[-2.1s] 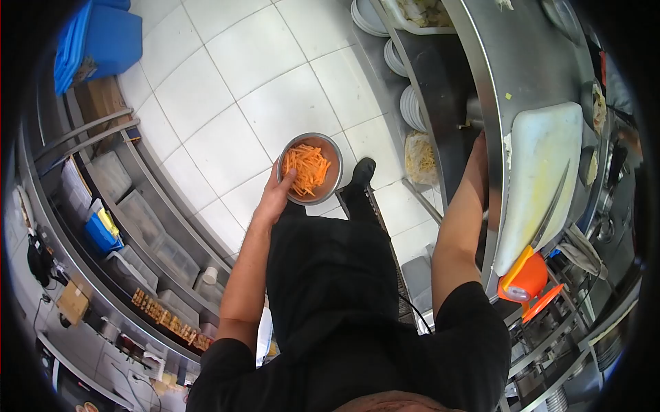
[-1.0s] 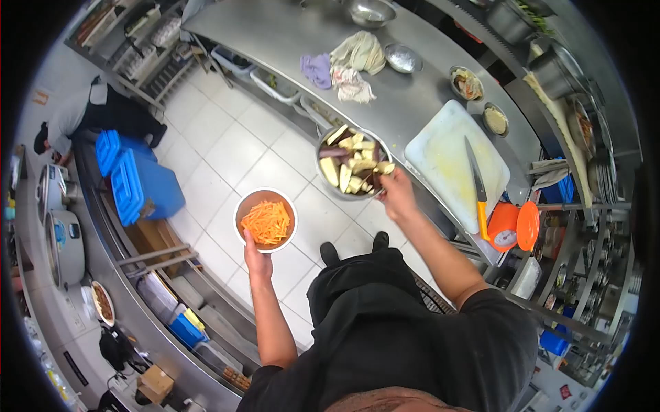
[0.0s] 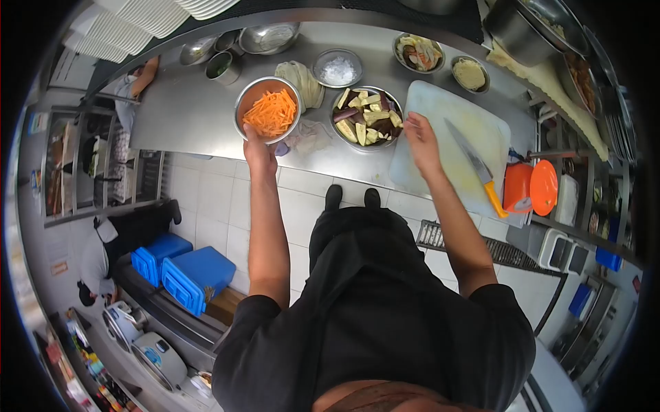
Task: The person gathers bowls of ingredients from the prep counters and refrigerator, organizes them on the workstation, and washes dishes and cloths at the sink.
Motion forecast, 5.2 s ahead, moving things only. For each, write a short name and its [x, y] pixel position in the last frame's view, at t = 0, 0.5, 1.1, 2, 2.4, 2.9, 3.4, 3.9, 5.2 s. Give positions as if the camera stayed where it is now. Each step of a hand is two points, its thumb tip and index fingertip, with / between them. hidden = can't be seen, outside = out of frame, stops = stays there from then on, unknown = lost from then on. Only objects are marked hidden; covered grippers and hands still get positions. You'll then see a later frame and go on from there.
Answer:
steel bowl of carrot strips: [268, 110] [274, 119] [278, 116] [286, 120] [298, 110] stops
shallow steel bowl of eggplant pieces: [367, 116] [367, 116] [370, 115] [422, 120] [403, 109] [431, 117] [438, 163] [441, 155] [441, 154]
deep steel pot of eggplant pieces: [366, 134] [366, 134] [366, 134] [366, 134] [366, 134] [366, 134] [366, 134] [366, 121] [324, 126]
left hand: [244, 127]/[258, 121] [244, 125]/[258, 123] [247, 121]/[257, 117] [258, 120]/[269, 118] [271, 109]/[280, 107] [273, 110]/[272, 112] [326, 121]/[319, 103] [342, 123]/[337, 125] [275, 128]/[272, 131]
right hand: [401, 126]/[409, 114] [349, 127]/[366, 102] [370, 137]/[372, 143] [419, 144]/[421, 137] [406, 131]/[406, 127] [435, 142]/[437, 136] [444, 185]/[444, 180] [450, 185]/[445, 186] [372, 116]/[371, 117]

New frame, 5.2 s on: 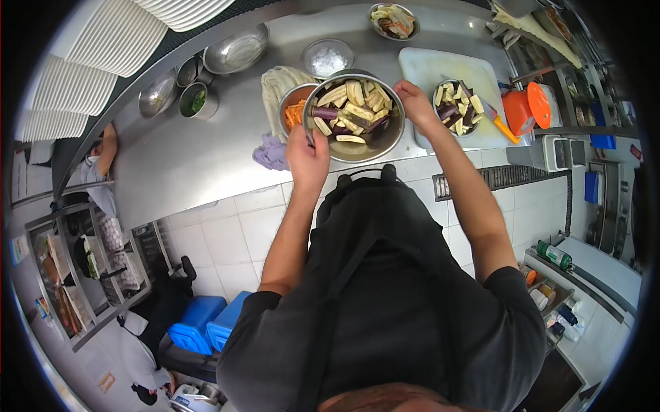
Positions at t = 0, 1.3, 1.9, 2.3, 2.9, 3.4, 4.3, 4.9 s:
steel bowl of carrot strips: [296, 111] [296, 111] [296, 111] [296, 111] [296, 111] [296, 111] [296, 111] [311, 116]
deep steel pot of eggplant pieces: [354, 116] [405, 114] [415, 109] [421, 106] [412, 122] [415, 109] stops
left hand: [318, 132]/[314, 136] [363, 118]/[356, 119] [367, 112]/[360, 114] [367, 120]/[361, 121] [366, 138]/[361, 144] [364, 132]/[364, 137] [358, 138]/[355, 140] [298, 130]/[287, 131]
right hand: [400, 91]/[399, 93] [429, 123]/[426, 119] [430, 125]/[427, 122] [432, 126]/[431, 127] [420, 131]/[426, 133] [442, 136]/[442, 122] [481, 130]/[482, 130] [477, 121]/[474, 116]

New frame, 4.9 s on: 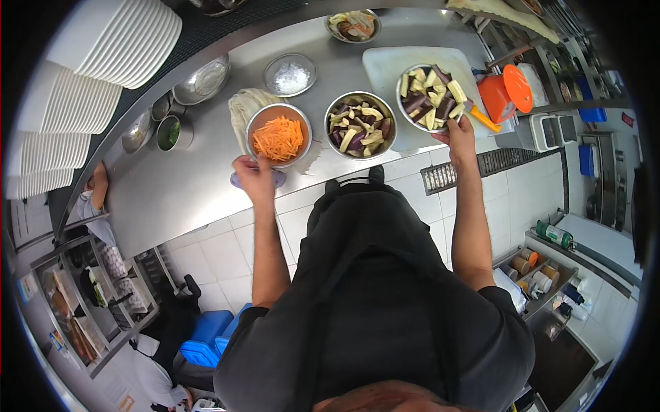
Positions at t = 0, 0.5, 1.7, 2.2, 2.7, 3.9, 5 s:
steel bowl of carrot strips: [278, 136] [278, 135] [367, 119] [362, 119] [379, 118] [567, 82] [559, 63]
shallow steel bowl of eggplant pieces: [431, 98] [361, 123] hidden hidden [364, 129] [582, 153] [547, 28]
deep steel pot of eggplant pieces: [360, 126] [360, 126] hidden hidden [418, 154] [591, 151] [557, 27]
left hand: [264, 154]/[256, 156] [260, 151]/[258, 154] [339, 120]/[335, 116] [331, 119]/[334, 125] [350, 143]/[349, 135] [565, 77]/[562, 77] [506, 53]/[505, 58]
right hand: [447, 117]/[444, 113] [396, 127]/[401, 126] [419, 107]/[404, 103] [396, 135]/[396, 132] [395, 141]/[402, 141] [586, 166]/[586, 168] [553, 42]/[554, 43]

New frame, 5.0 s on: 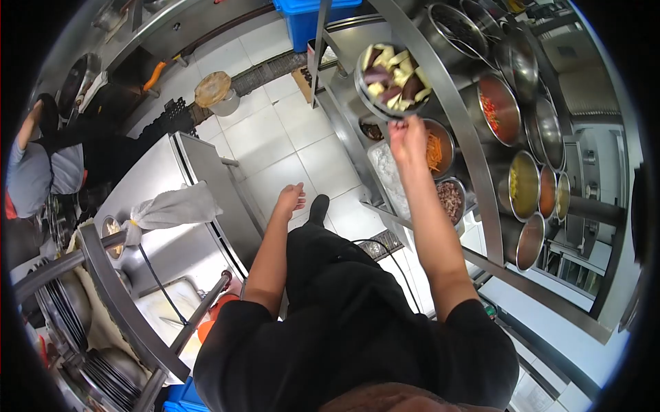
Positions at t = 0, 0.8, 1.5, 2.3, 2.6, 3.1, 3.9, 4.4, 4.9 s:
deep steel pot of eggplant pieces: [386, 93] hidden hidden hidden [438, 151] hidden hidden hidden hidden
tall stack of steel bowls: [111, 379] [111, 379] [111, 379] [206, 409] [229, 403] [249, 313] [363, 52] [353, 25] hidden
short stack of wide steel bowls: [60, 307] [60, 307] [60, 307] [118, 326] [281, 177] [385, 37] hidden hidden hidden
left hand: [302, 182]/[303, 190] [309, 222]/[310, 223] outside/[143, 400] outside outside/[222, 400] [241, 336]/[228, 315] [349, 78]/[321, 72] [267, 326]/[257, 299] [248, 411]/[246, 404]
right hand: [405, 114]/[409, 117] [411, 79]/[406, 80] [107, 362]/[100, 332] [141, 329]/[134, 305] [315, 171]/[312, 165] [392, 44]/[391, 50] [375, 66]/[368, 64] [370, 30]/[374, 37] [191, 347]/[178, 335]

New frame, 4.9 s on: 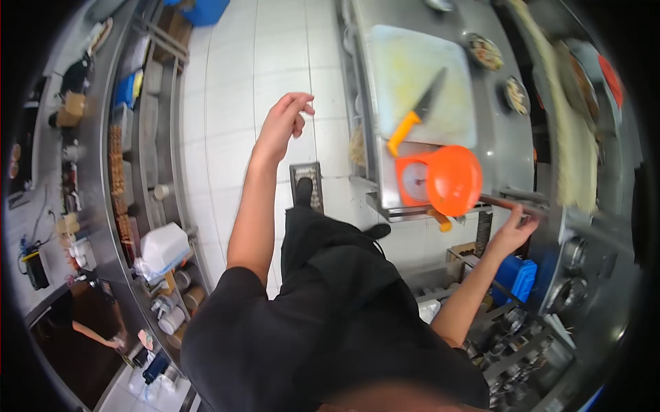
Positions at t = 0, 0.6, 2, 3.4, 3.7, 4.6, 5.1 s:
white plate: hidden hidden [301, 77] [508, 145] stops
stray eggplant piece: hidden [407, 99] [407, 99] [407, 99] [407, 99] [407, 99] [387, 105]
left hand: [306, 101]/[314, 102] [343, 115]/[338, 116] [268, 86]/[274, 81] [262, 58]/[263, 61] [215, 62]/[217, 65] [257, 119]/[256, 120] [255, 109]/[256, 111]
right hand: [523, 210]/[533, 208] [535, 193]/[525, 194] [539, 201]/[534, 200] [534, 199]/[545, 214] [321, 37]/[331, 26] [387, 85]/[394, 86] [372, 87]/[376, 87]

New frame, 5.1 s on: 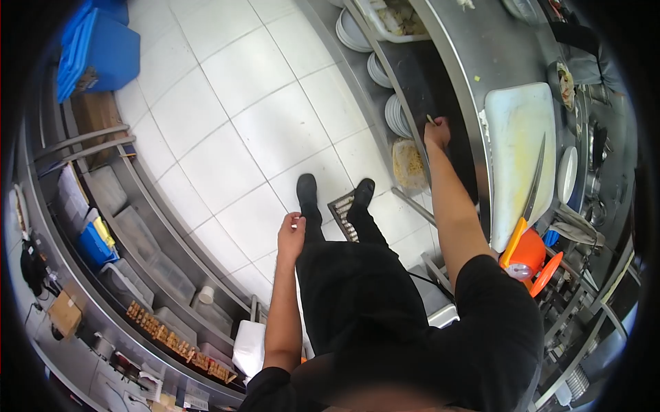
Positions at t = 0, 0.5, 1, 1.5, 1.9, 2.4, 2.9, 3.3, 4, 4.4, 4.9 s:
left hand: [303, 219]/[300, 215] [350, 163]/[347, 161] [279, 230]/[276, 230] [292, 215]/[291, 215] [279, 238]/[277, 234] [312, 231]/[304, 223] [414, 275]/[406, 266] [412, 275]/[404, 270] [373, 273]/[359, 260] [300, 277]/[288, 268] [306, 293]/[297, 288]
right hand: [428, 122]/[434, 121] [439, 132]/[443, 127] [437, 115]/[443, 112] [434, 115]/[441, 113] [398, 234]/[400, 220] [461, 306]/[462, 304] [535, 323]/[535, 323] [533, 315]/[533, 315] [462, 286]/[467, 282] [408, 217]/[421, 211] [411, 174]/[417, 174]

